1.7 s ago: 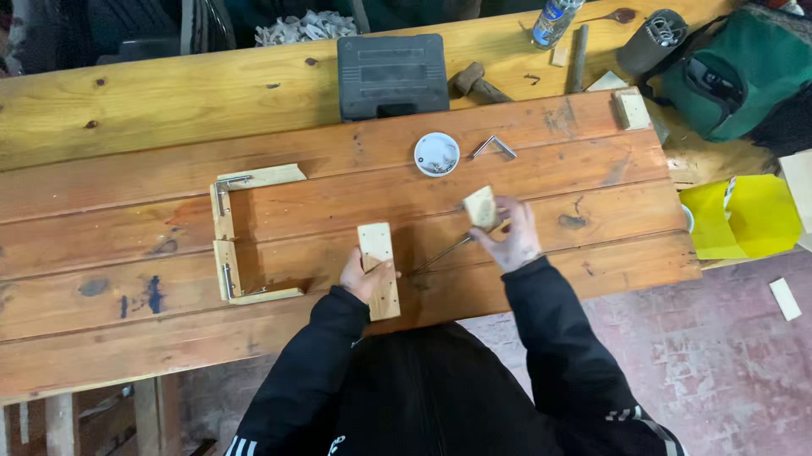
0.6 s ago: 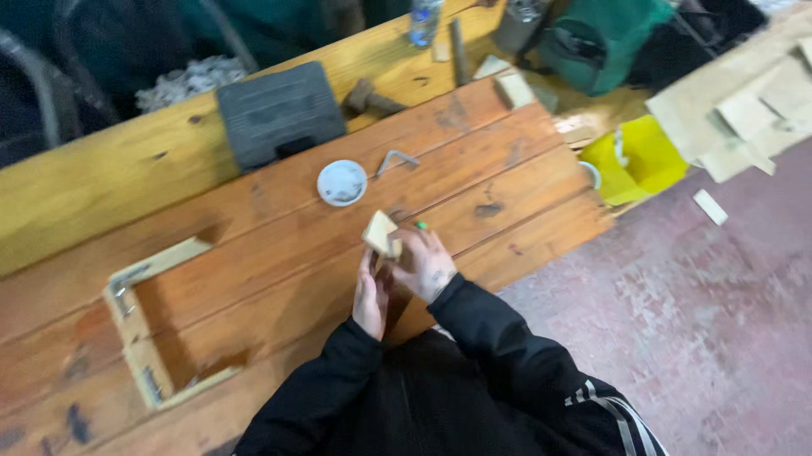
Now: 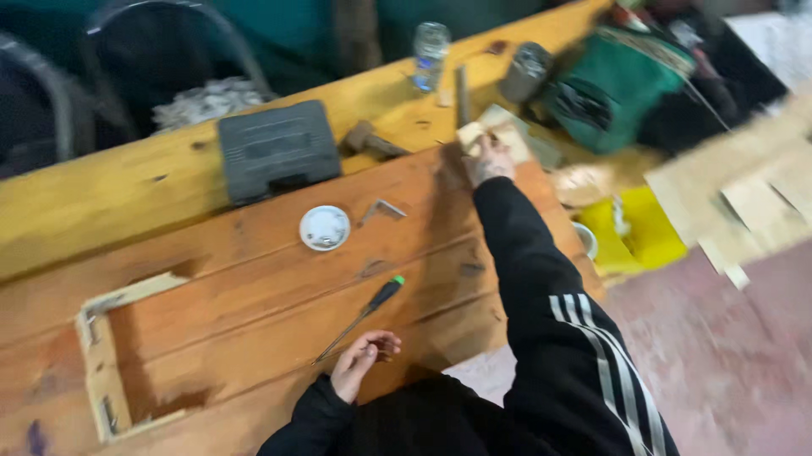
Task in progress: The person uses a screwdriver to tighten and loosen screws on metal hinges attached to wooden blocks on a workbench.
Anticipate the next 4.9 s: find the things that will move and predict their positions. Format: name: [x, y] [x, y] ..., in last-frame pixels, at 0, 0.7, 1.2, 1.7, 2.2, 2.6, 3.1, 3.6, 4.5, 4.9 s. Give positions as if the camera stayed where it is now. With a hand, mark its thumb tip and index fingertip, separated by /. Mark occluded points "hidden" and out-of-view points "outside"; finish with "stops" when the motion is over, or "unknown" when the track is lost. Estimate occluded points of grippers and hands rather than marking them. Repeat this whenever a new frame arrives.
green and black screwdriver: [367, 310] [367, 310] [367, 310] [367, 310] [367, 310] [367, 310] [367, 298] [247, 320] [102, 402] [89, 407]
long pale wooden plank with holes: [506, 142] [399, 190] stops
short pale wooden block: [472, 136] [391, 163] stops
tan wooden plank with holes: [146, 426] [146, 426] [199, 405] [253, 344] [241, 348] [258, 346] [253, 348] [253, 347] [255, 350] [261, 348]
short wooden block with metal bracket: [108, 403] [108, 403] [172, 364] [229, 308] [230, 313] [242, 311] [240, 309] [242, 306] [244, 309] [250, 307]
left hand: [373, 346]/[392, 334] [177, 397]/[184, 392] [191, 374]/[176, 370] [255, 308]/[241, 295] [242, 340]/[232, 333] [263, 344]/[258, 334] [262, 349]/[254, 338] [256, 348]/[254, 337] [254, 348]/[256, 343] [261, 348]/[261, 342]
right hand: [463, 160]/[479, 146] [343, 255]/[334, 256] [205, 406]/[204, 399] [253, 370]/[256, 370] [247, 386]/[243, 367] [278, 365]/[276, 358] [389, 270]/[413, 267] [311, 291]/[312, 276] [185, 366]/[192, 350] [172, 377]/[177, 359]

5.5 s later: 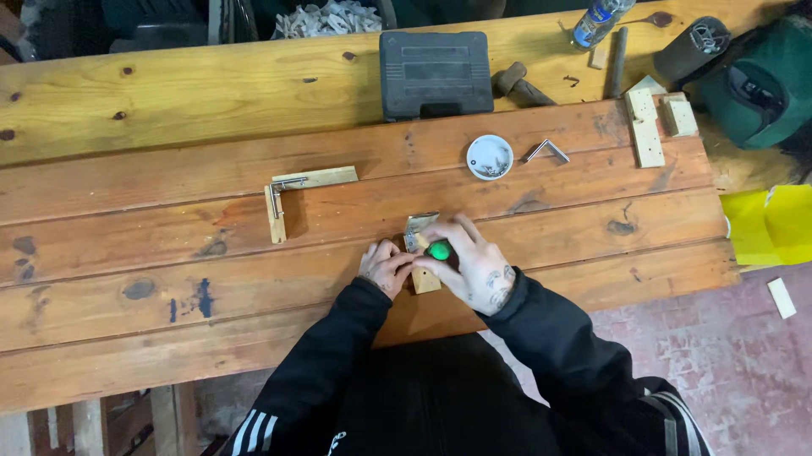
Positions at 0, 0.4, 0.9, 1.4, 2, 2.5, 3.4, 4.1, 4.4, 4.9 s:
green and black screwdriver: [434, 253] [432, 257] [440, 262] [434, 260] [428, 257] [452, 256] [454, 227] [444, 222] [443, 224] [423, 231]
right hand: [413, 259]/[421, 226] [414, 265]/[418, 254] [446, 274]/[436, 252] [435, 280]/[429, 266] [442, 272]/[435, 261] [460, 264]/[438, 255] [457, 223]/[462, 207] [450, 223]/[450, 209] [445, 207]/[458, 204] [422, 214]/[453, 203]

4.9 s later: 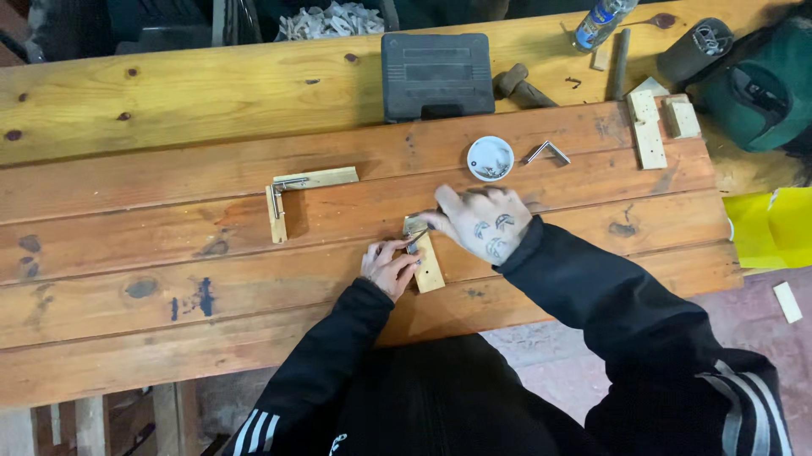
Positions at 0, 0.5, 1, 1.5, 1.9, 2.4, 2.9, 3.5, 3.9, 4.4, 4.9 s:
green and black screwdriver: [422, 233] [418, 225] [416, 227] [427, 219] [425, 224] [427, 244] [550, 273] [563, 312] stops
left hand: [416, 264]/[417, 258] [415, 265]/[418, 259] [416, 265]/[419, 259] [415, 265]/[419, 258] [416, 264]/[421, 257] [415, 264]/[417, 259] [418, 263]/[418, 257] [414, 267]/[402, 247] [419, 265]/[405, 243] stops
right hand: [421, 217]/[453, 206] [418, 214]/[442, 193] [429, 219]/[428, 199] [421, 216]/[433, 191] [444, 220]/[440, 201] [452, 213]/[454, 206] [559, 265]/[541, 248] [410, 258]/[426, 251] [413, 257]/[419, 252] [407, 246]/[415, 242] [417, 245]/[416, 242]

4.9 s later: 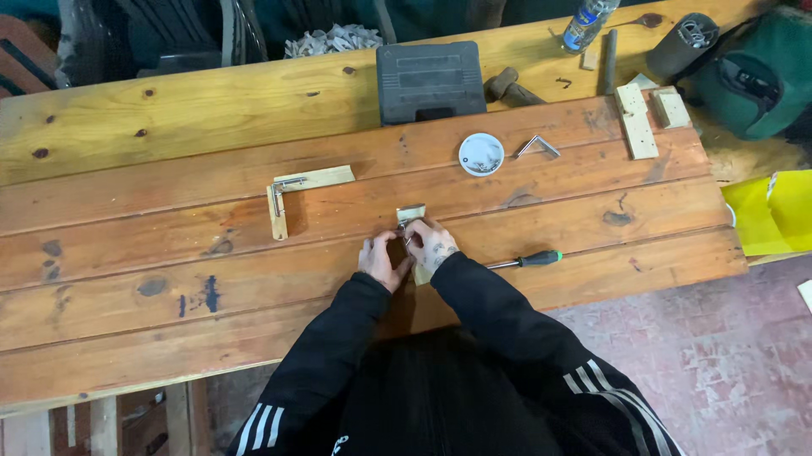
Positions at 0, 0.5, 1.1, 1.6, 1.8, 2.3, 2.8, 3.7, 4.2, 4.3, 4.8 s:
green and black screwdriver: [520, 262] [520, 262] [520, 262] [520, 262] [520, 262] [520, 262] [520, 262] [520, 262] [529, 252] [527, 256] [566, 185]
tan wooden plank with holes: [420, 263] [423, 261] [423, 257] [420, 255] [415, 258] [419, 239] [419, 234] [391, 251] stops
short wooden block with metal bracket: [411, 214] [413, 213] [410, 213] [415, 215] [423, 217] [444, 222] [445, 235] [436, 236] stops
left hand: [414, 259]/[395, 236] [412, 259]/[397, 239] [412, 259]/[398, 239] [411, 256]/[413, 247] [407, 252]/[408, 248] [425, 272]/[419, 247] [422, 233]/[425, 215] [448, 254]/[448, 245] stops
right hand: [412, 242]/[411, 238] [428, 244]/[417, 235] [427, 248]/[427, 239] [483, 159]/[483, 154] [437, 183]/[437, 175] [448, 214]/[447, 205] [456, 228]/[453, 222] [456, 244]/[445, 232] [516, 276]/[519, 248] [534, 275]/[529, 258] [558, 203]/[568, 174]

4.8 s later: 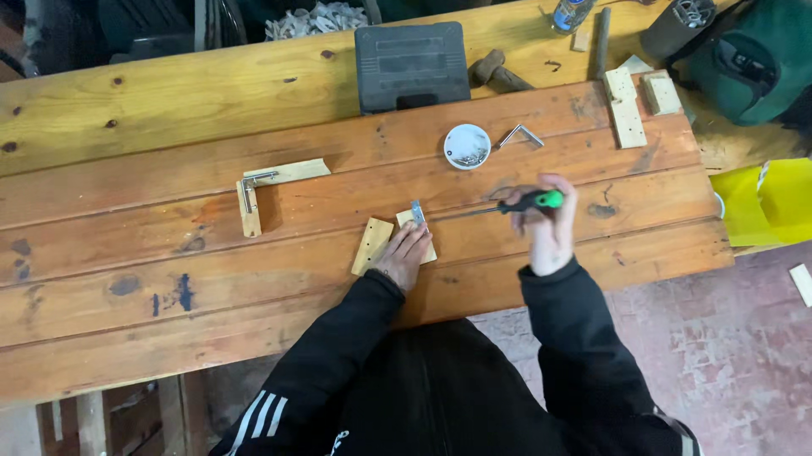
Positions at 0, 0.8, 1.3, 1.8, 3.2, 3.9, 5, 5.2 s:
green and black screwdriver: [507, 206] [418, 218] [358, 223] [407, 211] outside hidden hidden hidden
right hand: [534, 201]/[546, 169] [440, 200]/[449, 182] [418, 217]/[415, 196] [420, 208]/[423, 188] [418, 214]/[423, 196] [413, 215]/[420, 195] [440, 219]/[425, 197] [422, 220]/[432, 199]

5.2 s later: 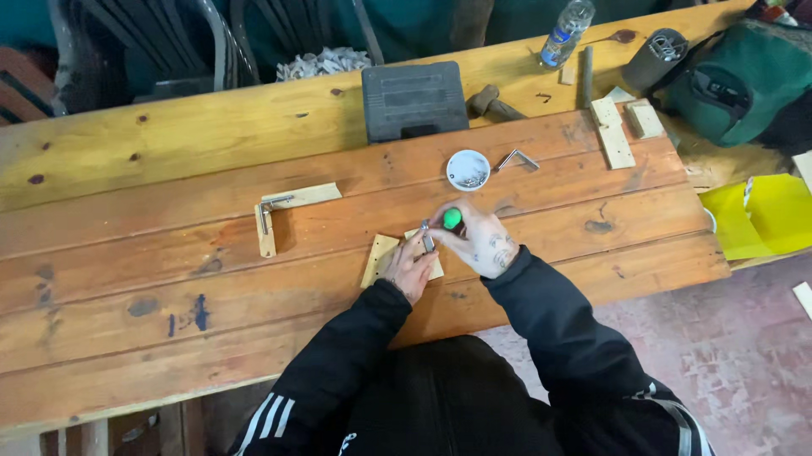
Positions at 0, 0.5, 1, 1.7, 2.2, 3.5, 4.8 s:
green and black screwdriver: [449, 223] [485, 208] [469, 211] [449, 202] [436, 205] [443, 203] [528, 266]
right hand: [431, 233]/[440, 213] [479, 206]/[489, 186] [468, 202]/[478, 189] [433, 203]/[450, 186] [427, 208]/[419, 179] [457, 193]/[445, 179] [544, 268]/[541, 251]

